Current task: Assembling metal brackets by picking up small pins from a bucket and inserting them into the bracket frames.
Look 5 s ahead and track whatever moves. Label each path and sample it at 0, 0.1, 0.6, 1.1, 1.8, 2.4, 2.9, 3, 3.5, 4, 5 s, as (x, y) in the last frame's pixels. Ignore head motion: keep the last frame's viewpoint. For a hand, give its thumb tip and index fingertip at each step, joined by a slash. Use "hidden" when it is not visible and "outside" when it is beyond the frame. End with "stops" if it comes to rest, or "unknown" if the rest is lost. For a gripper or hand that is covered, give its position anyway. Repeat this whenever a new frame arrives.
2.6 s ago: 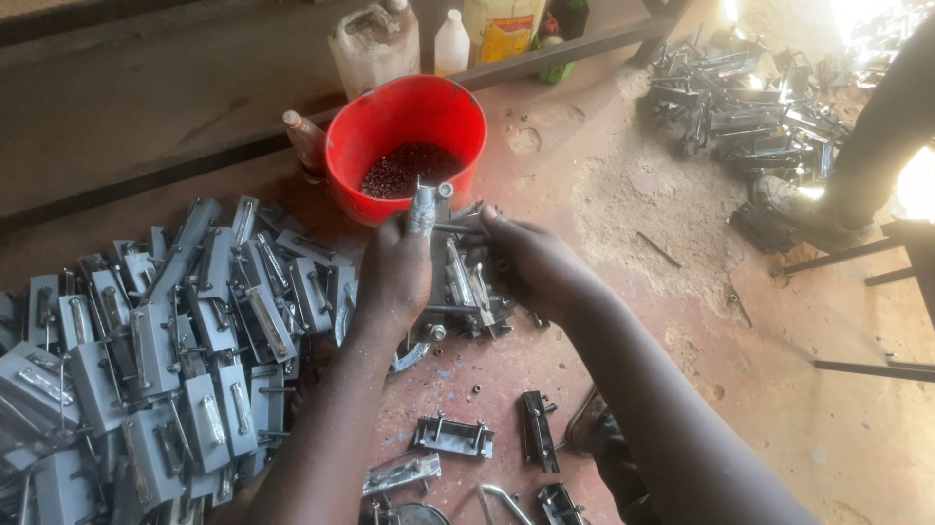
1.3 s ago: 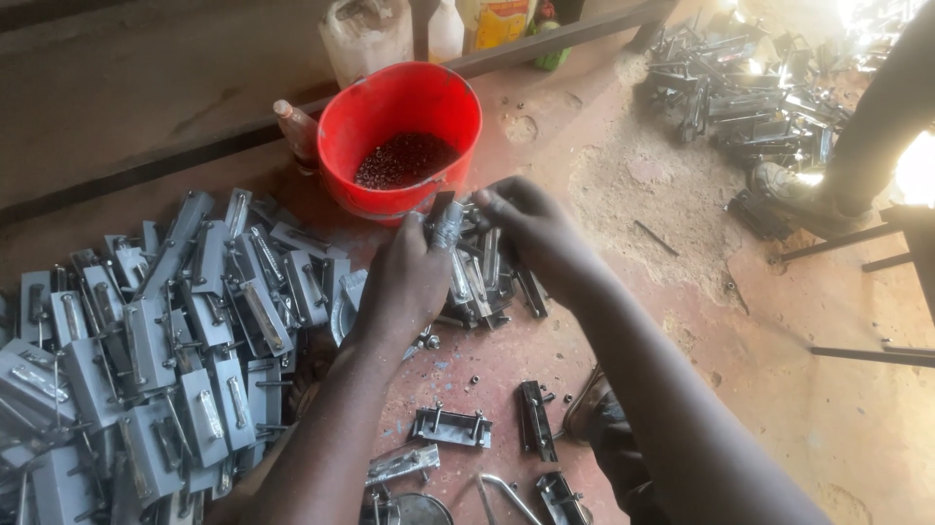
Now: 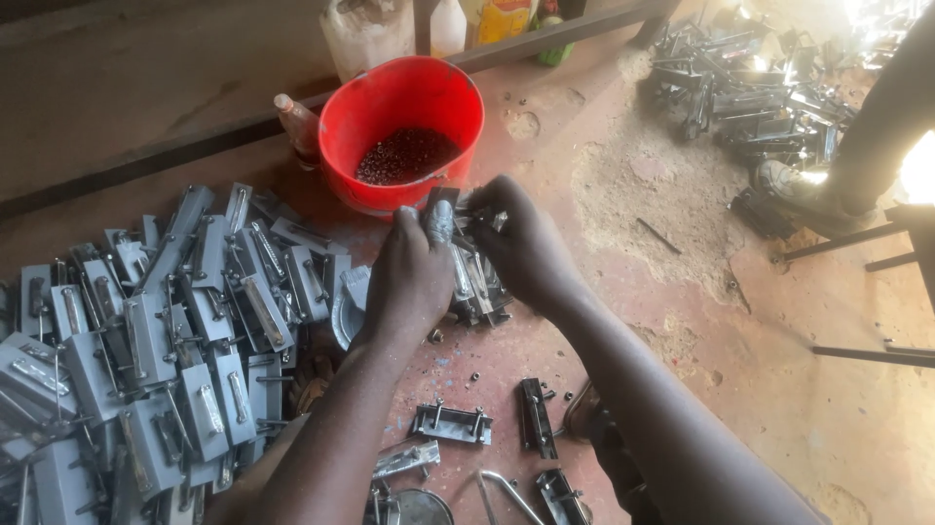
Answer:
dark metal bracket with bolts: (438, 236) (438, 235) (438, 237) (445, 240) (364, 243) (366, 246) (364, 247) (361, 247) (368, 248) stops
left hand: (433, 214)/(430, 222) (434, 215)/(434, 222) (428, 204)/(430, 218) (434, 208)/(429, 216) (311, 197)/(323, 213) (319, 207)/(340, 208) (325, 217)/(343, 213) (309, 214)/(331, 213) (318, 209)/(336, 207) (315, 207)/(331, 212) (319, 200)/(335, 213)
right hand: (468, 221)/(470, 204) (459, 225)/(466, 194) (476, 194)/(474, 223) (467, 222)/(471, 213) (407, 269)/(425, 264) (399, 265)/(417, 252) (428, 260)/(436, 240) (437, 255)/(450, 232) (398, 277)/(414, 249) (426, 285)/(405, 255) (416, 288)/(400, 275)

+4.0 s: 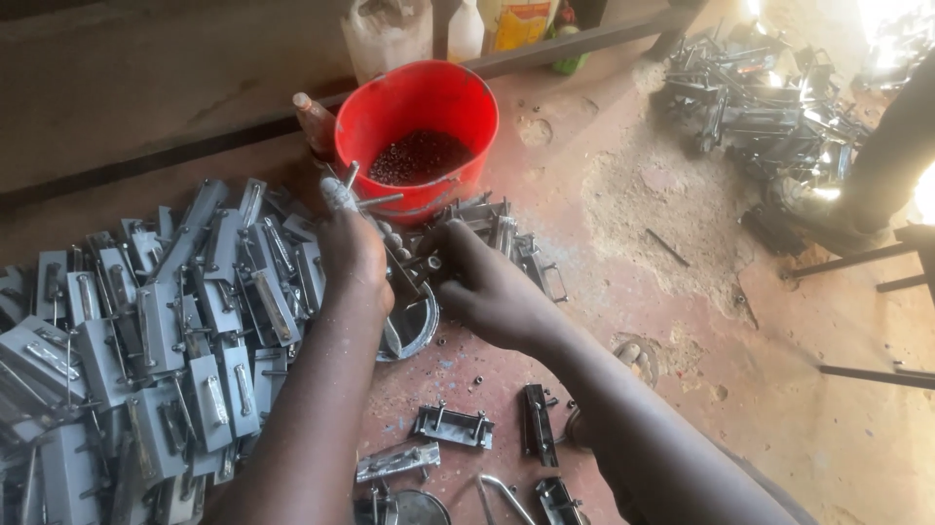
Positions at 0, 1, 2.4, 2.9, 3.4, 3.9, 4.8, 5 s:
dark metal bracket with bolts: (381, 246) (381, 251) (454, 251) (485, 224) stops
grey steel bracket with bolts: (453, 426) (453, 426) (453, 426) (453, 426) (446, 429) (466, 288) (466, 223) (410, 215)
left hand: (334, 204)/(348, 209) (338, 197)/(351, 211) (438, 197)/(431, 224) (443, 204)/(442, 219) (437, 191)/(444, 209) (447, 187)/(461, 221) (409, 164)/(431, 190) (374, 157)/(432, 203)
right hand: (439, 286)/(419, 255) (429, 288)/(413, 274) (441, 276)/(455, 248) (499, 272)/(511, 255) (478, 436)/(477, 434) (512, 301)/(509, 299) (490, 233)/(489, 265) (478, 253)/(475, 220)

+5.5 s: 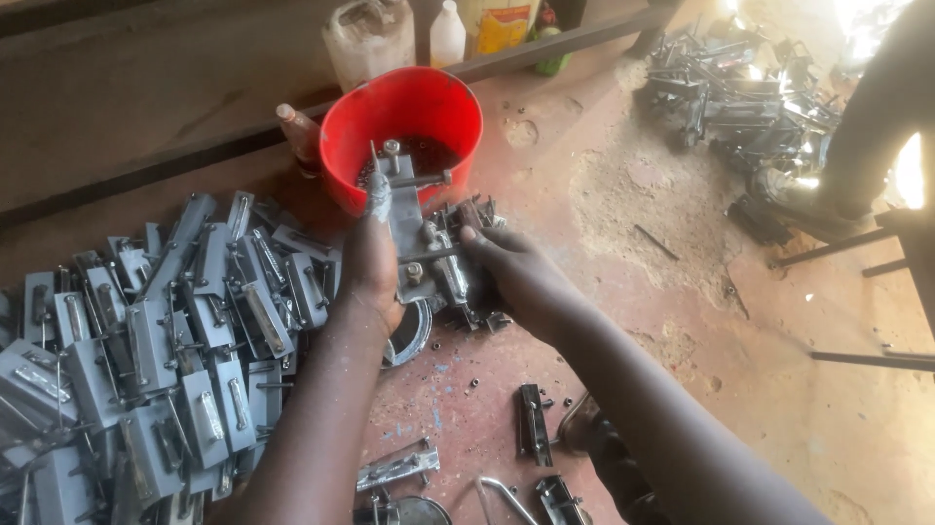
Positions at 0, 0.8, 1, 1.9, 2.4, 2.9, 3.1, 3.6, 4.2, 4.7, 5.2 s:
grey steel bracket with bolts: (402, 222) (410, 242) (402, 237) (404, 237) (393, 237) (400, 239) (401, 235) (395, 237) (408, 234) stops
left hand: (381, 161)/(425, 188) (388, 205)/(399, 226) (383, 199)/(397, 224) (386, 202)/(406, 223) (376, 201)/(397, 223) (380, 199)/(398, 221) (382, 193)/(404, 222) (383, 197)/(398, 220) (395, 198)/(402, 220) stops
right hand: (463, 232)/(458, 255) (431, 273)/(447, 281) (434, 282)/(422, 256) (437, 287)/(431, 277) (425, 283)/(433, 258) (437, 287)/(426, 249) (429, 281)/(431, 265) (430, 293)/(418, 248) (430, 282)/(413, 264) (423, 283)/(409, 271) (428, 294)/(409, 268)

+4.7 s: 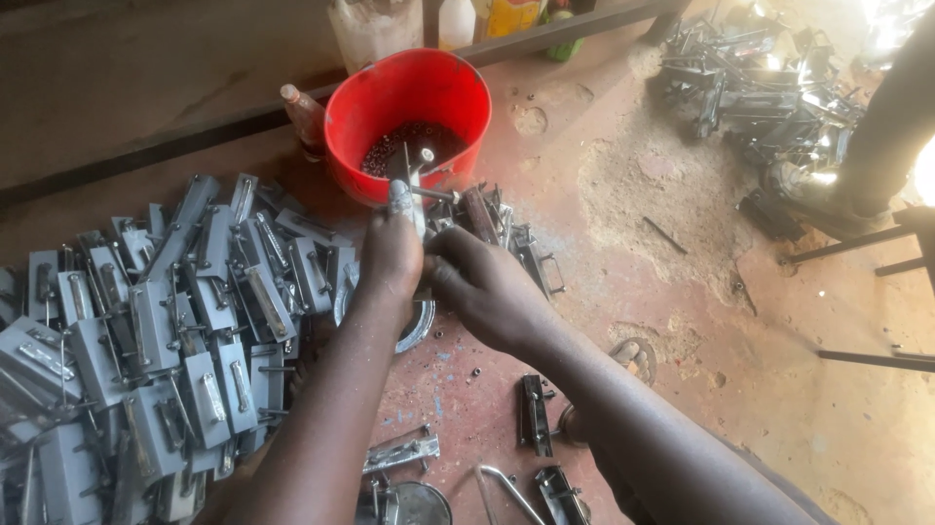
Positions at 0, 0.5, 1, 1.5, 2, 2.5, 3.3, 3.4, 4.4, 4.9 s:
grey steel bracket with bolts: (411, 219) (411, 217) (423, 224) (475, 195) (452, 202) (442, 199) (451, 207) (450, 206) (457, 223) (459, 224)
left hand: (405, 175)/(411, 201) (400, 178)/(410, 202) (415, 181)/(428, 207) (469, 181)/(463, 162) (434, 176)/(453, 199) (421, 166)/(436, 176) (437, 176)/(451, 183) (437, 177)/(450, 184) (453, 210)/(447, 217) (461, 201)/(452, 213)
right hand: (430, 268)/(416, 255) (435, 279)/(416, 252) (459, 214)/(450, 235) (493, 203)/(433, 234) (520, 172)/(489, 202) (505, 196)/(498, 169) (509, 189)/(490, 187) (511, 197)/(500, 179) (496, 193)/(507, 173) (510, 180)/(499, 211)

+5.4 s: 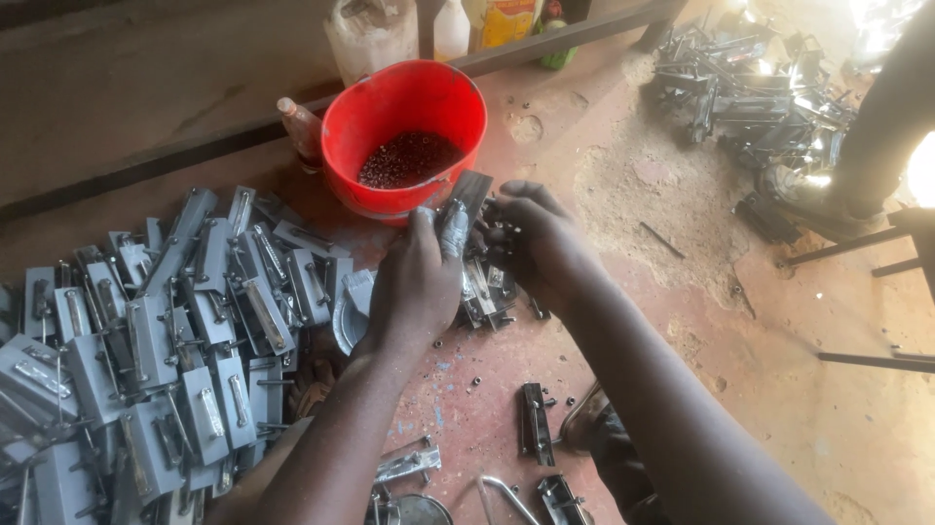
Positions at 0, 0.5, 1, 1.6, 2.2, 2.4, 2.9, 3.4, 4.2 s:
grey steel bracket with bolts: (457, 233) (460, 237) (460, 234) (461, 234) (349, 208) (308, 218) (426, 236) (473, 298) hidden
left hand: (449, 221)/(442, 230) (458, 223)/(443, 229) (454, 223)/(445, 228) (452, 228)/(444, 231) (318, 180)/(355, 188) (246, 184)/(294, 194) (436, 224)/(412, 235) (455, 263)/(434, 257) (465, 239)/(428, 219)
right hand: (494, 204)/(502, 188) (500, 205)/(495, 189) (493, 195)/(480, 194) (493, 202)/(484, 194) (480, 279)/(480, 282) (464, 270)/(457, 273) (432, 270)/(434, 252) (472, 347)/(486, 351) (510, 383)/(520, 390)

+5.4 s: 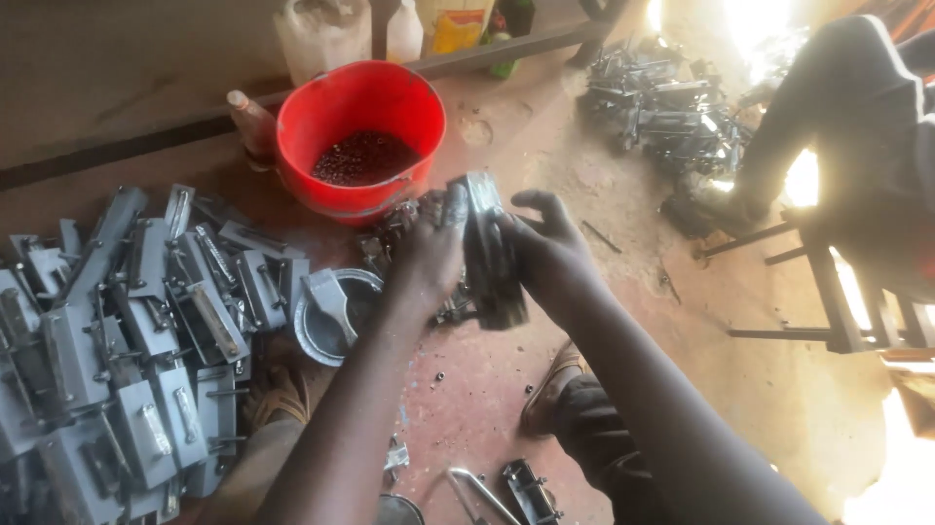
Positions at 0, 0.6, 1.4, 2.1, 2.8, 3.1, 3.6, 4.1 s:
black metal bracket with bolts: (489, 251) (438, 248) (454, 253) (445, 250) (441, 256) stops
left hand: (465, 180)/(459, 209) (440, 159)/(435, 206) (468, 159)/(446, 174) (426, 169)/(428, 186) (419, 162)/(427, 179) (430, 165)/(439, 181) (455, 164)/(467, 193) (431, 162)/(442, 175)
right hand: (499, 220)/(515, 205) (448, 222)/(450, 221) (464, 198)/(467, 209) (468, 219)/(461, 194) (478, 190)/(458, 217) (472, 202)/(460, 218) (465, 195)/(444, 209) (465, 207)/(436, 198)

